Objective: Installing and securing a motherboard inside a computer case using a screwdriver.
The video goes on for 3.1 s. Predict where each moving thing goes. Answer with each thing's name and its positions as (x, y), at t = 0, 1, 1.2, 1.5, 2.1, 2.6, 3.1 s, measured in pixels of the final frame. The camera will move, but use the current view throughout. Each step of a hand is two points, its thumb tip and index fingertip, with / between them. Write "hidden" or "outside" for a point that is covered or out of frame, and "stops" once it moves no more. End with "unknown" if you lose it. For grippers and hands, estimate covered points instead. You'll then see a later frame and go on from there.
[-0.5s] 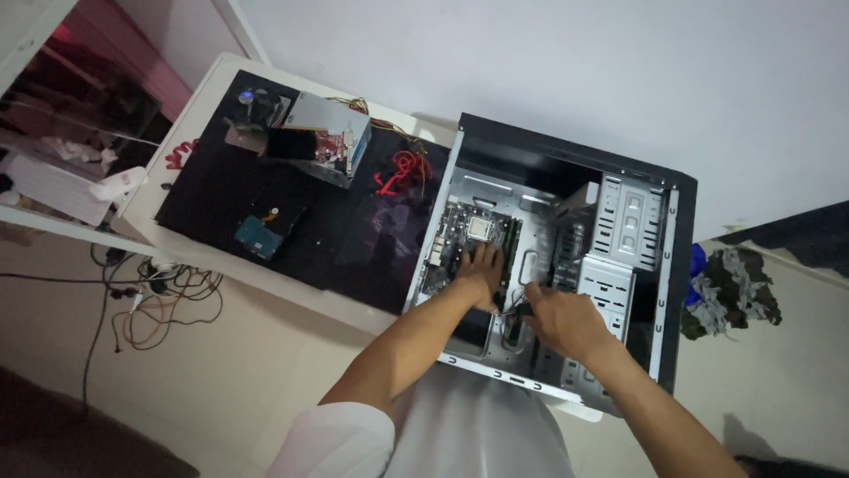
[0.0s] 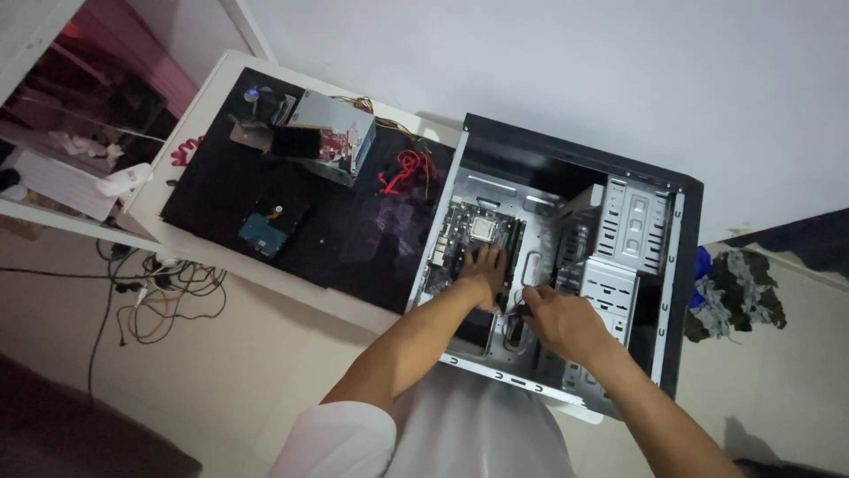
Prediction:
left hand: (499, 312)/(504, 254) (484, 322)/(485, 280) (482, 328)/(485, 281) (479, 332)/(486, 286) (482, 333)/(491, 287) (492, 275)/(495, 245) (498, 315)/(496, 250)
right hand: (534, 318)/(526, 293) (522, 315)/(533, 305) (526, 316)/(523, 295) (519, 316)/(535, 311) (528, 326)/(545, 308) (527, 330)/(530, 309) (520, 328)/(531, 304)

